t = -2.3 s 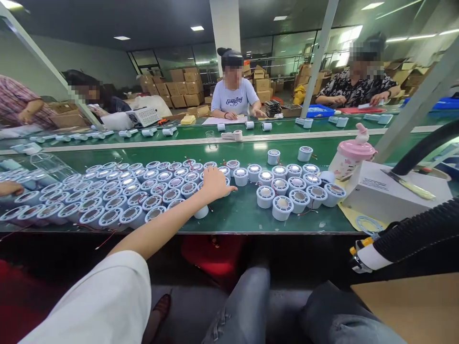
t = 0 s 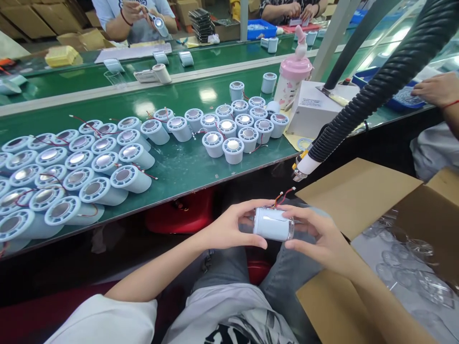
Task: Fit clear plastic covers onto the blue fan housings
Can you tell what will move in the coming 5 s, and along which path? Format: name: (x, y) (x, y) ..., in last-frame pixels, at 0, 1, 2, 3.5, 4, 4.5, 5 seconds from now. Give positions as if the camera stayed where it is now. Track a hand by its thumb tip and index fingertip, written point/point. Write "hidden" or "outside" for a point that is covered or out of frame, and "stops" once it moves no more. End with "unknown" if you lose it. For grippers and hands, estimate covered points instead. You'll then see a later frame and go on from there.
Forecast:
blue fan housing: (272, 224) (283, 227) (285, 232) hidden (218, 90) stops
clear plastic cover: (282, 226) (292, 230) (293, 234) hidden (241, 91) stops
blue fan housing: hidden (170, 147) (170, 147) (170, 147) (113, 139) (182, 174) (264, 217)
clear plastic cover: hidden hidden hidden hidden hidden (304, 231) (283, 222)
left hand: (269, 250)/(276, 204) (277, 252)/(291, 207) (281, 256)/(293, 214) unknown
right hand: (285, 242)/(281, 217) (302, 224)/(295, 216) (306, 211)/(288, 245) unknown

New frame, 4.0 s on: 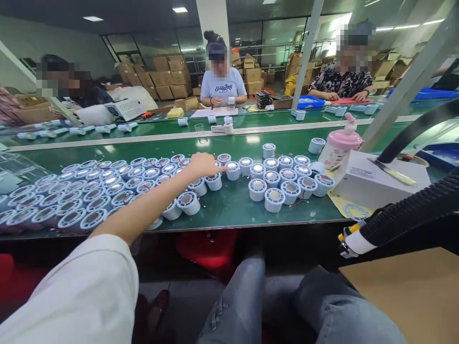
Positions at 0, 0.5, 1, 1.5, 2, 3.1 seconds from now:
blue fan housing: (212, 180) (250, 216) (305, 281) (321, 283) (321, 292) (322, 301)
clear plastic cover: hidden (359, 326) (327, 298) (338, 297) (333, 302) (334, 311)
left hand: (232, 170)/(218, 169) (250, 198)/(252, 211) (318, 308)/(320, 276) (323, 311)/(326, 266) (315, 325)/(332, 268) (313, 334)/(335, 278)

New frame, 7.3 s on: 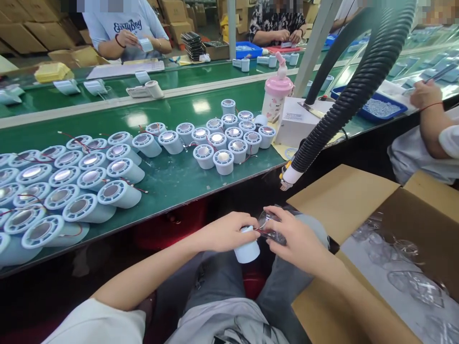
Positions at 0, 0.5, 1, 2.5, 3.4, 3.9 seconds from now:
blue fan housing: (246, 246) (242, 238) (249, 235) (254, 229) (259, 228) (258, 235)
clear plastic cover: (271, 226) (273, 226) (275, 225) (271, 232) (270, 230) (268, 236)
left hand: (262, 234)/(260, 240) (254, 218)/(254, 234) (257, 218)/(258, 229) (260, 255)/(268, 216) (261, 249)/(265, 214) (258, 260)/(266, 213)
right hand: (274, 238)/(264, 233) (270, 236)/(259, 221) (273, 235)/(268, 232) (285, 224)/(293, 235) (276, 222)/(274, 220) (270, 254)/(268, 227)

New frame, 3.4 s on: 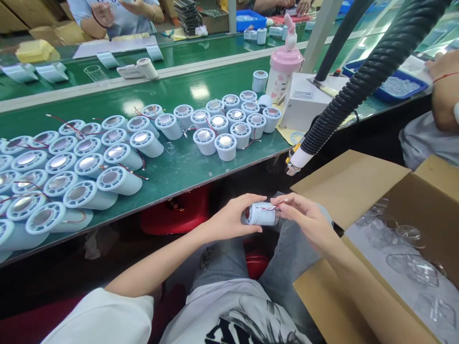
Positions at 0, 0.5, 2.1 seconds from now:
blue fan housing: (263, 214) (263, 220) (268, 227)
clear plastic cover: (274, 215) (273, 222) (279, 229)
left hand: (264, 234)/(268, 200) (262, 244)/(270, 199) (261, 256)/(277, 207)
right hand: (280, 208)/(278, 205) (274, 239)/(271, 213) (280, 205)/(270, 236)

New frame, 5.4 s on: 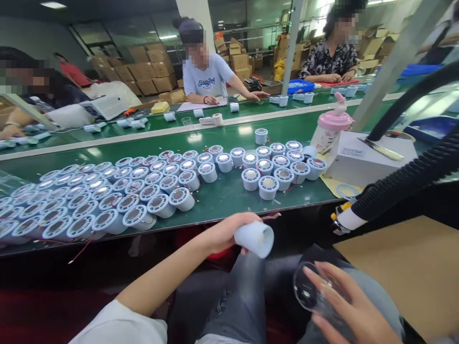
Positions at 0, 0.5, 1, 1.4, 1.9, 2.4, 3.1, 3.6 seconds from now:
blue fan housing: (255, 238) (293, 263) (303, 267) (306, 271) (307, 276) (307, 280) (309, 279) (309, 275)
clear plastic cover: (316, 290) (317, 280) (322, 276) (321, 279) (322, 283) (323, 288) (323, 287) (323, 283)
left hand: (255, 217)/(260, 228) (312, 283)/(309, 258) (310, 295)/(315, 250) (309, 302)/(316, 246) (305, 309)/(321, 253) (304, 313)/(322, 257) (308, 309)/(322, 262) (310, 299)/(316, 249)
right hand: (322, 312)/(307, 278) (312, 288)/(314, 294) (327, 283)/(325, 278) (328, 300)/(324, 266) (330, 290)/(323, 264) (332, 270)/(321, 269) (325, 259)/(316, 309) (325, 300)/(322, 265)

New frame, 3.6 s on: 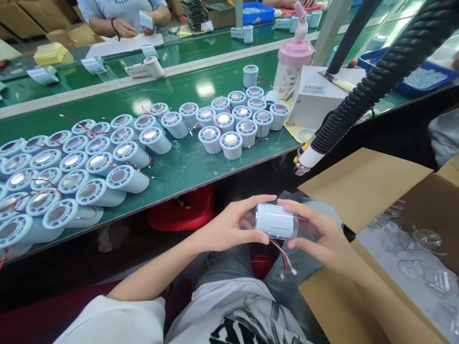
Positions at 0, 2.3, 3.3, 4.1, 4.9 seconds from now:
blue fan housing: (275, 221) (221, 83) stops
clear plastic cover: (285, 224) (221, 87) stops
blue fan housing: (155, 140) (230, 197) (265, 219) (271, 222) (274, 226)
clear plastic cover: hidden (308, 232) (288, 226) (283, 225) (285, 229)
left hand: (272, 243)/(277, 199) (224, 174)/(232, 185) (277, 245)/(277, 207) (271, 247)/(277, 202) (273, 254)/(283, 206)
right hand: (286, 237)/(282, 211) (299, 233)/(289, 209) (286, 219)/(290, 235) (286, 242)/(281, 217) (290, 226)/(284, 215)

